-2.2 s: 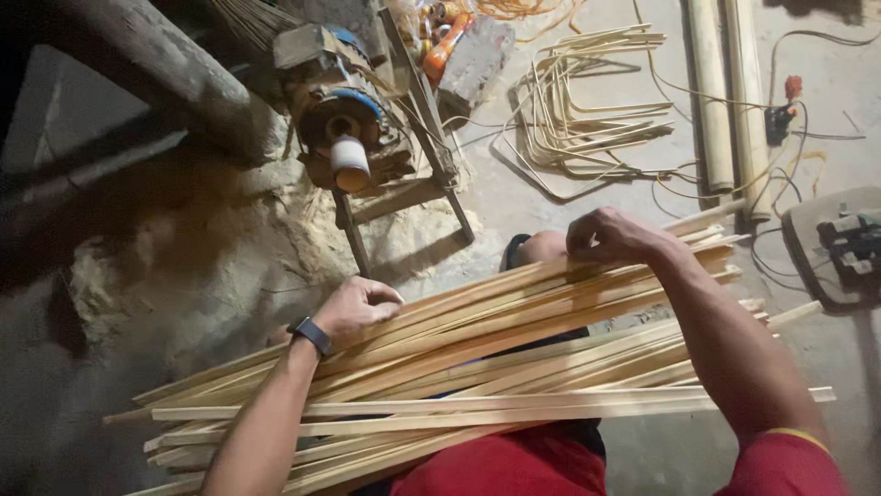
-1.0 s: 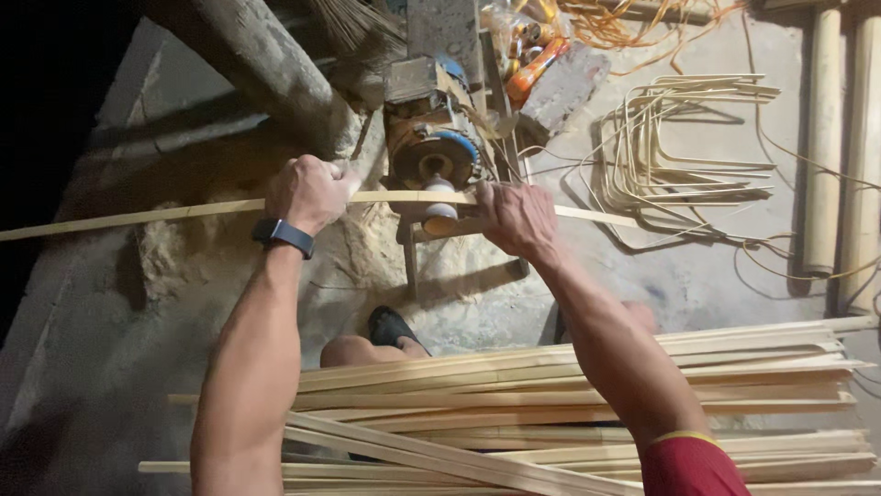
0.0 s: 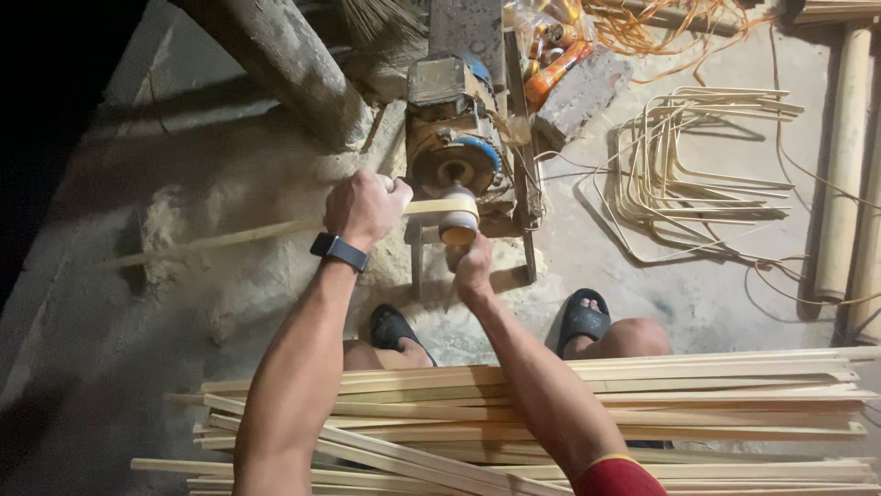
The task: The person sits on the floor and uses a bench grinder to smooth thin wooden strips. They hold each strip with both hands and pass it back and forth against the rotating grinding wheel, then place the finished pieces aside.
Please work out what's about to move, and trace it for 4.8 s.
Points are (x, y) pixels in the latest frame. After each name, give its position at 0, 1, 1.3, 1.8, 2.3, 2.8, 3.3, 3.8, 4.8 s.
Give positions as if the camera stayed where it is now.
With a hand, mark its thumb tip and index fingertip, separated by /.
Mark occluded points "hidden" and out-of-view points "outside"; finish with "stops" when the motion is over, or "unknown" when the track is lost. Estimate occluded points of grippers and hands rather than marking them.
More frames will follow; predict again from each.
thin flat bamboo strip: (351, 216) (427, 253) (459, 155) (371, 208) (367, 189) (366, 191) (376, 200) (407, 217) (563, 247)
left hand: (404, 184)/(398, 201) (423, 238)/(437, 254) (333, 232)/(352, 239) (330, 171)/(330, 201) (381, 162)/(366, 179) (384, 165)/(375, 174) (405, 171)/(397, 189) (419, 214)/(416, 221) (522, 271)/(503, 252)
right hand: (472, 234)/(454, 245) (494, 234)/(476, 266) (585, 192)/(596, 170) (545, 211)/(547, 223) (523, 190)/(540, 220) (517, 207)/(512, 231) (466, 236)/(457, 247) (478, 234)/(462, 247) (603, 237)/(625, 233)

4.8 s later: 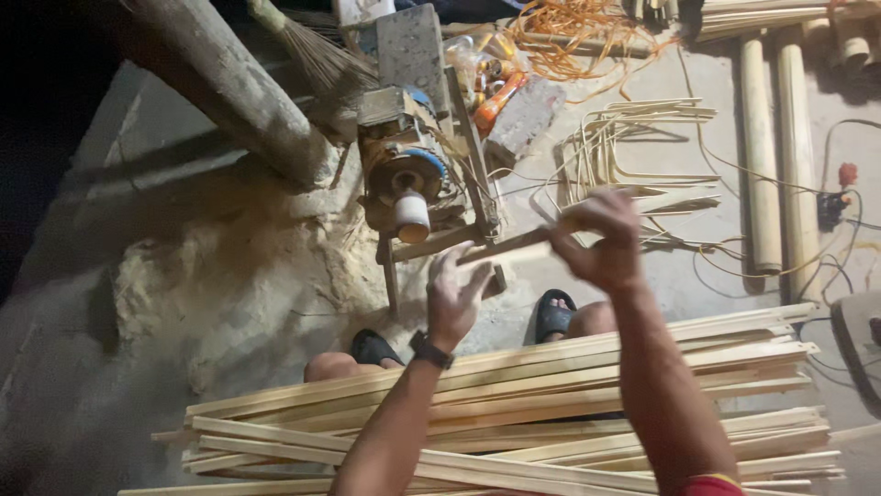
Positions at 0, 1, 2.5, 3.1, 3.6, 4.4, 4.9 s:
thin flat bamboo strip: hidden (441, 295) (285, 231) (367, 251) (399, 268) (348, 225) (338, 218)
left hand: (483, 273)/(466, 259) (386, 300)/(386, 302) (362, 193)/(356, 212) (387, 228)/(389, 244) (412, 267)/(408, 255) (256, 208)/(279, 216) (349, 190)/(337, 207)
right hand: (546, 231)/(564, 225) (539, 269)/(547, 281) (460, 216)/(457, 248) (445, 229)/(422, 242) (455, 240)/(447, 278) (490, 225)/(491, 234) (470, 201)/(481, 224)

